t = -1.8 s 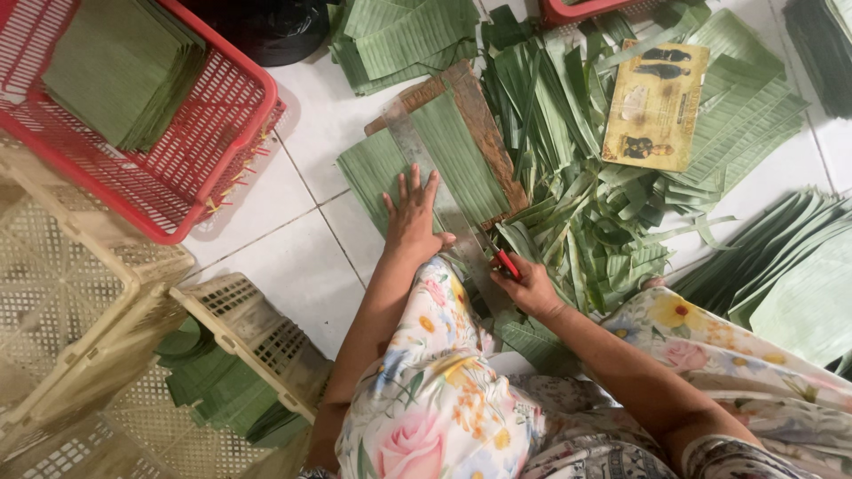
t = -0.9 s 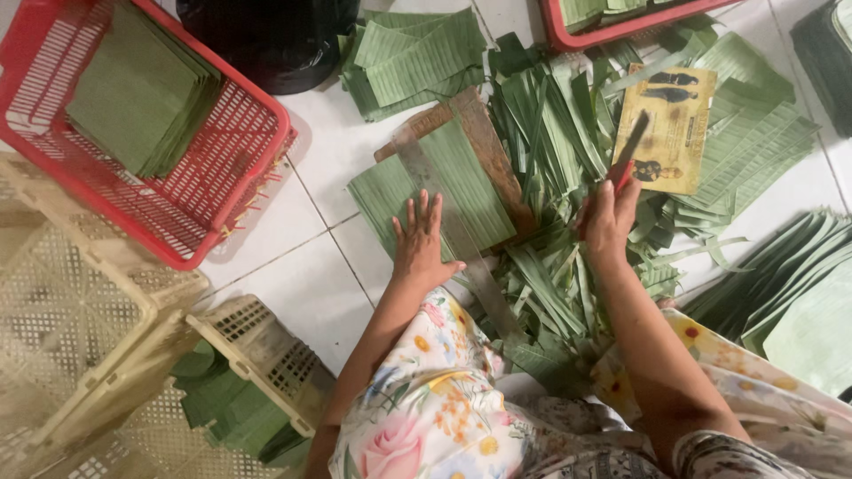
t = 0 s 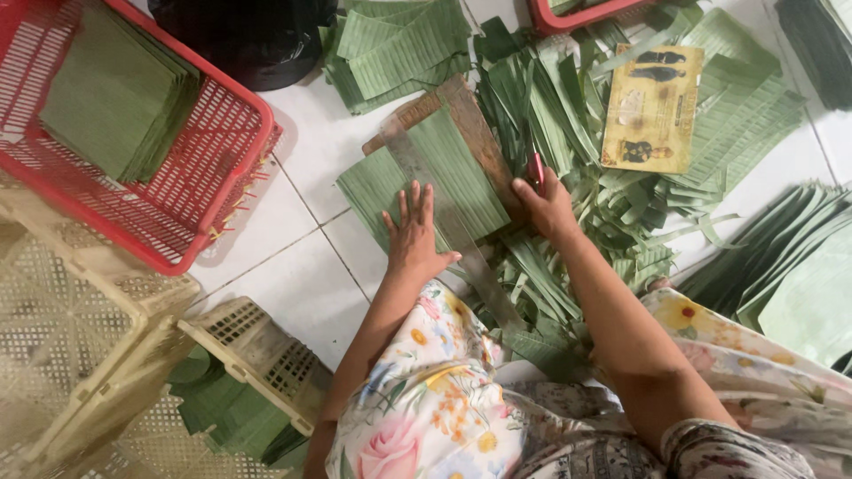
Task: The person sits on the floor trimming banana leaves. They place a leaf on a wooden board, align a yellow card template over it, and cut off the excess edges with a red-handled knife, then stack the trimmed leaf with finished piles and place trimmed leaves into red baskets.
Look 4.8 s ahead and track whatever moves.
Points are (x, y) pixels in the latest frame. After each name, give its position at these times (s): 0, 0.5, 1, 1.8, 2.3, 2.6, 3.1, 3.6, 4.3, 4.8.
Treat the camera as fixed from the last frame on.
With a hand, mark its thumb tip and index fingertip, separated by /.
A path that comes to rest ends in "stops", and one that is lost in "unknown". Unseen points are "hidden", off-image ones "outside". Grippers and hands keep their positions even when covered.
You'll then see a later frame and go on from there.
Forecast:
red-handled knife: (537, 164) (526, 170) (526, 170) (458, 173) (428, 161) (426, 164) (428, 165) (430, 170) (491, 268) (509, 293)
right hand: (513, 180)/(528, 172) (496, 209)/(529, 186) (494, 208)/(527, 184) (463, 199)/(472, 185) (429, 186)/(444, 176) (428, 187)/(441, 179) (429, 187)/(442, 181) (429, 192)/(443, 183) (493, 286)/(505, 276) (509, 310)/(522, 288)

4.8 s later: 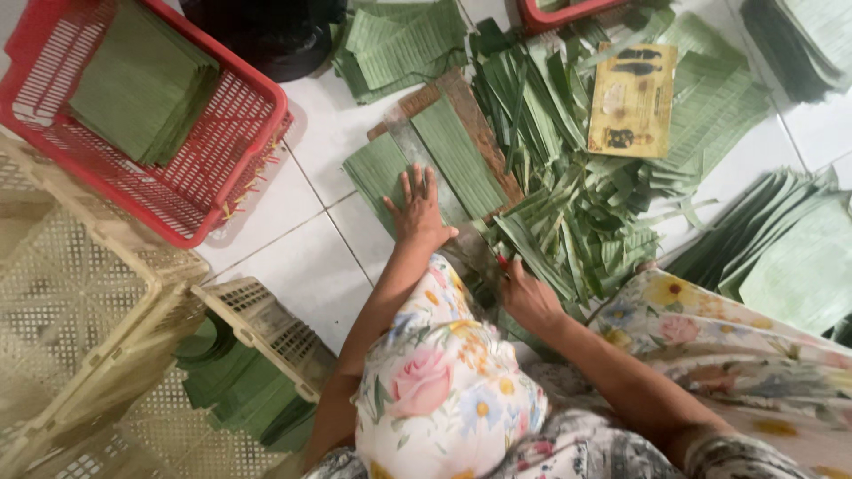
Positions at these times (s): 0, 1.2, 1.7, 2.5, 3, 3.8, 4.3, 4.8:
red-handled knife: (503, 263) (426, 145) (492, 248) (517, 296) stops
metal ruler: (450, 213) (454, 217) (450, 210) (451, 206) (462, 220) (464, 238) (453, 207) (451, 200)
narrow stack of banana leaf pieces: (459, 157) (459, 157) (459, 157) (452, 150) (447, 164) (435, 149) (562, 5) outside
right hand: (503, 280)/(516, 260) (425, 161)/(439, 157) (494, 270)/(505, 259) (466, 178)/(495, 156) (465, 182)/(483, 162) (468, 184)/(467, 149) (581, 43)/(589, 10) outside

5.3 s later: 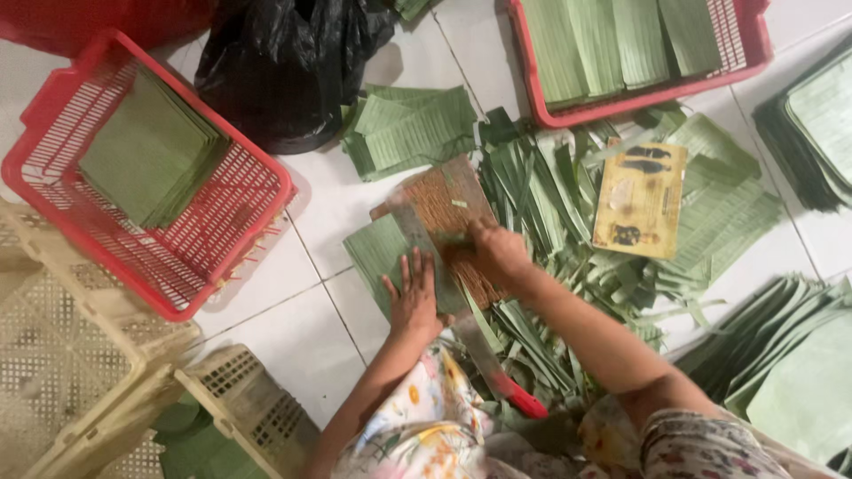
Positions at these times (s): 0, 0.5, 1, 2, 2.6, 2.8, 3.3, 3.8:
metal ruler: (451, 301) (455, 300) (451, 308) (552, 236) stops
wide stack of banana leaf pieces: (389, 259) (389, 259) (389, 259) (399, 259) (401, 258) (400, 258) (401, 258) (440, 234)
left hand: (451, 319)/(425, 254) (461, 324)/(426, 257) (451, 328)/(425, 259) (449, 326)/(415, 258) (449, 327)/(416, 259) (451, 330)/(415, 258) (451, 328)/(421, 258) (485, 300)/(474, 233)
right hand: (454, 254)/(474, 234) (479, 267)/(489, 251) (462, 349)/(475, 306) (454, 275)/(448, 273) (445, 268)/(442, 267) (441, 270)/(436, 266) (447, 279)/(447, 267) (496, 244)/(493, 238)

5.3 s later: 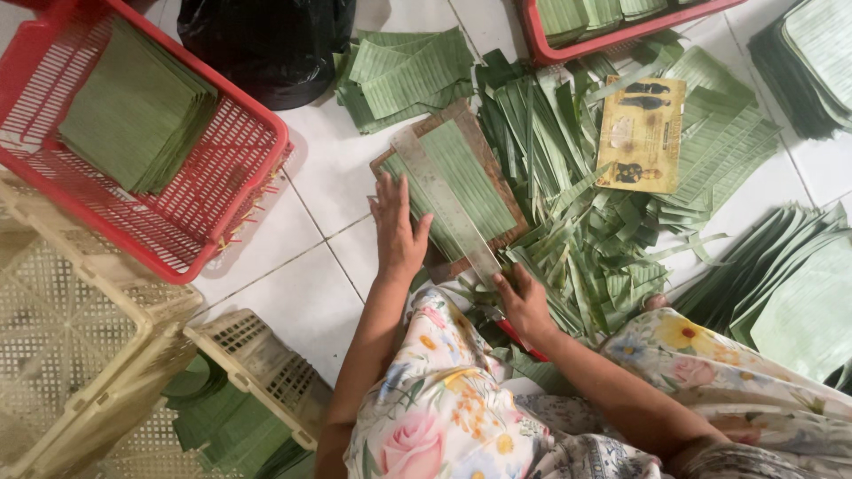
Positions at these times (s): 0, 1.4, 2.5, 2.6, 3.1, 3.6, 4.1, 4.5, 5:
red-handled knife: (516, 335) (523, 340) (510, 172) stops
metal ruler: (450, 213) (468, 241) (466, 234) stops
left hand: (432, 214)/(400, 176) (465, 229)/(461, 186) (474, 242)/(458, 186) (474, 242)/(456, 188) stops
right hand: (496, 279)/(500, 276) (532, 352)/(541, 328) (492, 196)/(504, 185) stops

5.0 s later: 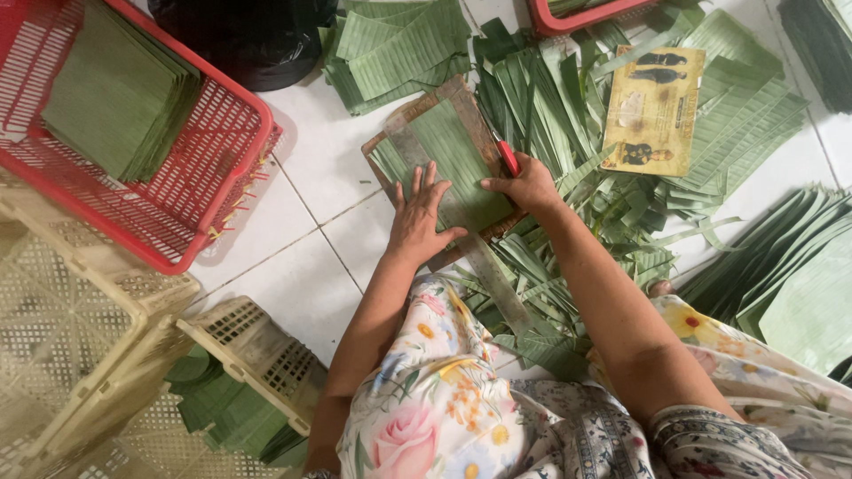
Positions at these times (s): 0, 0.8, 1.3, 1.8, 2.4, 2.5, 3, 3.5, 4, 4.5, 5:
red-handled knife: (506, 154) (505, 154) (506, 154) (507, 154) (507, 155) (507, 155) (507, 155) (507, 156) (594, 145) (513, 153) (511, 154)
left hand: (463, 233)/(447, 182) (462, 233)/(447, 182) (462, 233)/(447, 181) (463, 233)/(425, 166) (464, 234)/(426, 163) (463, 241)/(425, 166) (464, 249)/(426, 165) (462, 246)/(426, 166) (458, 244)/(424, 167) (457, 244)/(437, 169) (458, 243)/(439, 169)
right hand: (484, 186)/(503, 171) (484, 187)/(501, 169) (484, 186)/(501, 170) (484, 187)/(503, 170) (484, 187)/(504, 172) (485, 187)/(504, 172) (485, 186)/(503, 172) (488, 183)/(506, 164) (558, 159)/(566, 152) (485, 185)/(508, 167) (485, 184)/(509, 166)

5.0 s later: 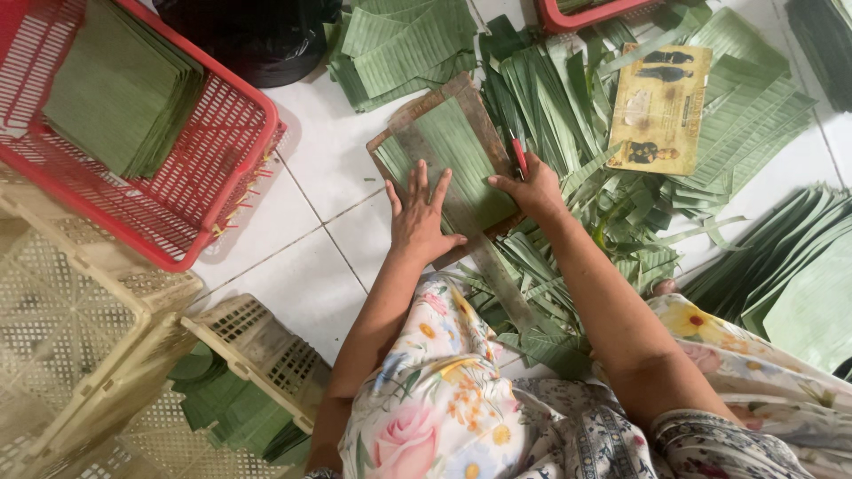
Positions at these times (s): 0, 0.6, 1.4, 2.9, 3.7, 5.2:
red-handled knife: (518, 152) (517, 151) (519, 151) (438, 157) (455, 186) (438, 158)
metal ruler: (463, 224) (464, 222) (464, 222) (464, 236) (465, 243) (465, 244)
right hand: (491, 182)/(515, 164) (491, 183)/(516, 167) (492, 181)/(517, 167) (435, 176)/(450, 169) (445, 221)/(465, 198) (441, 184)/(452, 170)

